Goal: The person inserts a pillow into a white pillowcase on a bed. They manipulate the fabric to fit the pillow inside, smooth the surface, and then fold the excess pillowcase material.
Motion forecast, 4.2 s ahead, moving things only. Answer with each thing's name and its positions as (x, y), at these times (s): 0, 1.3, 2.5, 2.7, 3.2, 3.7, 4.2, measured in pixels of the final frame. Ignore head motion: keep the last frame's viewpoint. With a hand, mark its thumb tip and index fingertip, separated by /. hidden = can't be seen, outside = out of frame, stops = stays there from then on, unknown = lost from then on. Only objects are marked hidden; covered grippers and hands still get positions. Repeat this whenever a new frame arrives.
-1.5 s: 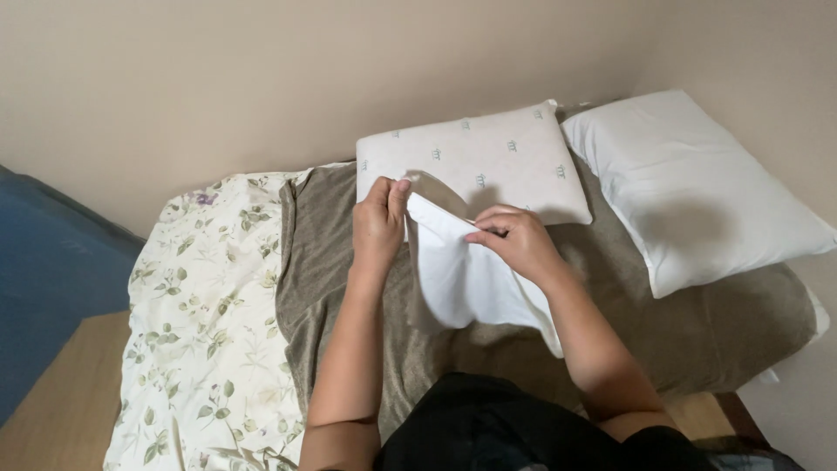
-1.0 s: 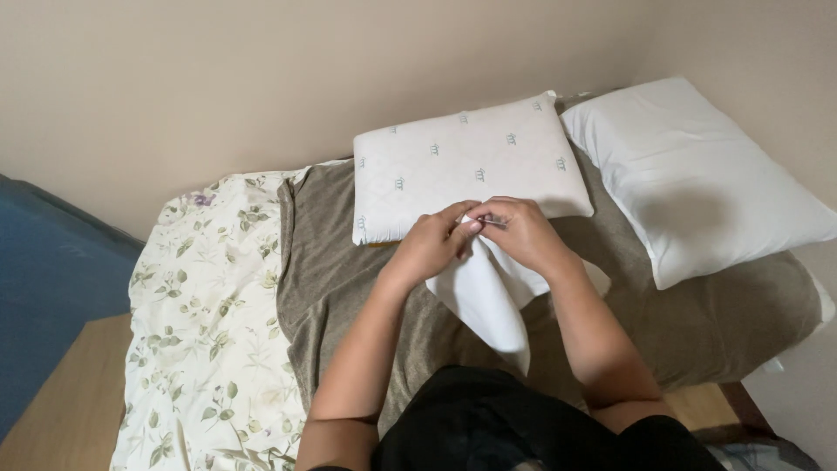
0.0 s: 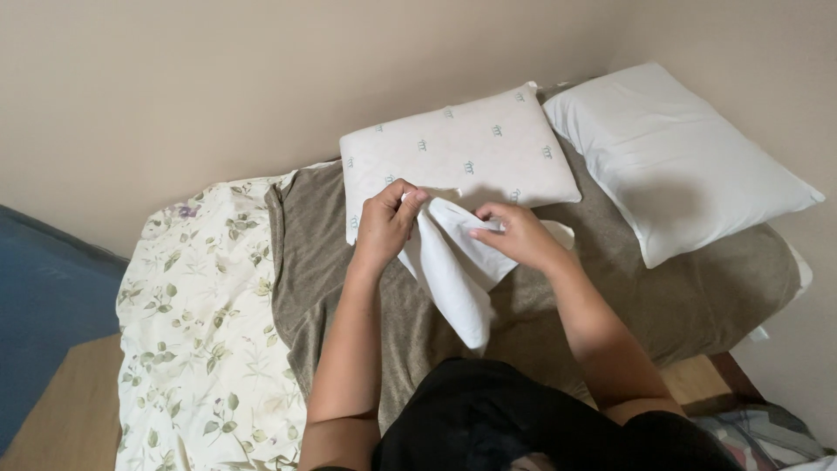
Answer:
white pillowcase: (454, 262) (478, 284) (470, 276) (480, 277) (466, 285) stops
left hand: (425, 193)/(422, 209) (483, 235)/(480, 231) (425, 226)/(421, 223) (464, 257)/(462, 218) (474, 245)/(479, 239) (455, 247)/(464, 236) (448, 231)/(455, 220)
right hand: (471, 237)/(475, 222) (482, 232)/(476, 221) (502, 244)/(499, 237) (495, 246)/(491, 241) (506, 217)/(502, 189) (489, 237)/(490, 224) (490, 205)/(497, 203)

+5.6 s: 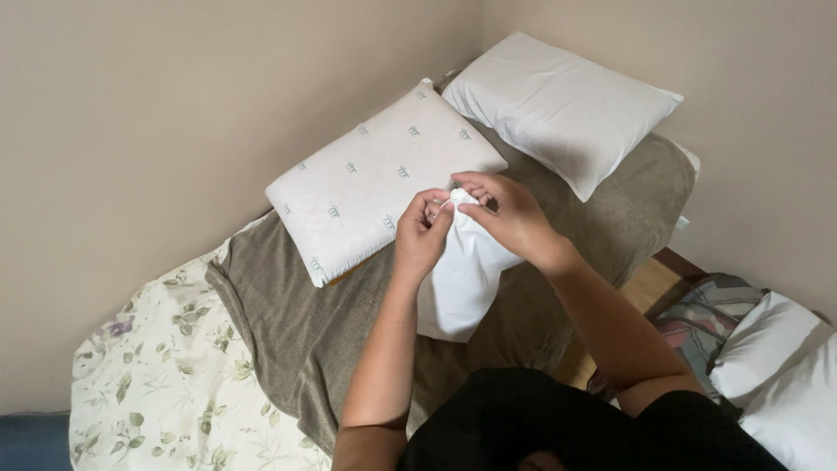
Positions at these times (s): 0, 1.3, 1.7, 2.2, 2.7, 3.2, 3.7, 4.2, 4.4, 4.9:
white pillowcase: (460, 270) (486, 188) (499, 167) (495, 249) (487, 318) (498, 308) (507, 284) (492, 294) (493, 294) (495, 284)
left hand: (448, 209)/(448, 196) (386, 150)/(388, 148) (400, 141)/(402, 140) (397, 237)/(400, 231) (391, 332)/(395, 319) (417, 315)/(418, 314) (443, 256)/(443, 256) (472, 268)/(466, 261) (491, 276)/(491, 275) (527, 328)/(523, 306)
right hand: (460, 211)/(457, 177) (548, 139)/(582, 127) (561, 114)/(581, 96) (567, 290)/(555, 248) (539, 403)/(524, 377) (537, 378)/(551, 363) (562, 265)/(569, 271) (543, 264)/(559, 268) (542, 267)/(563, 281) (545, 258)/(555, 269)

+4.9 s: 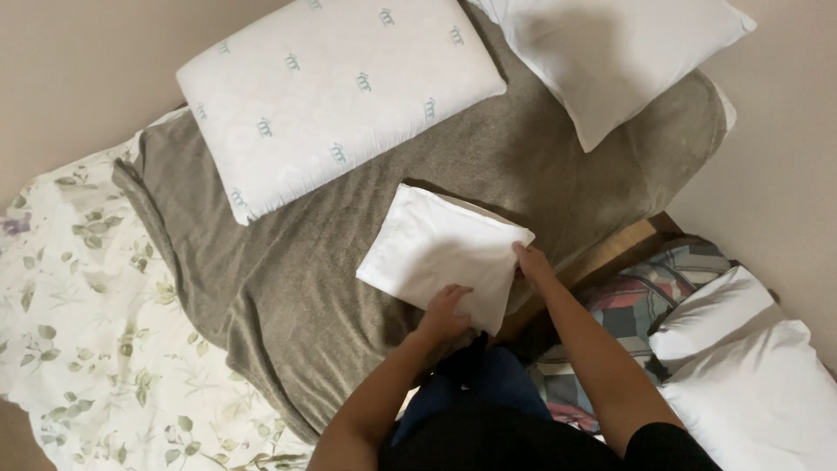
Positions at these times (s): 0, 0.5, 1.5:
white pillowcase: (445, 255) (414, 253) (388, 238)
left hand: (470, 309)/(472, 283) (407, 268)/(423, 265) (409, 247)/(380, 238)
right hand: (506, 241)/(517, 249) (445, 210)/(444, 220) (391, 245)/(371, 235)

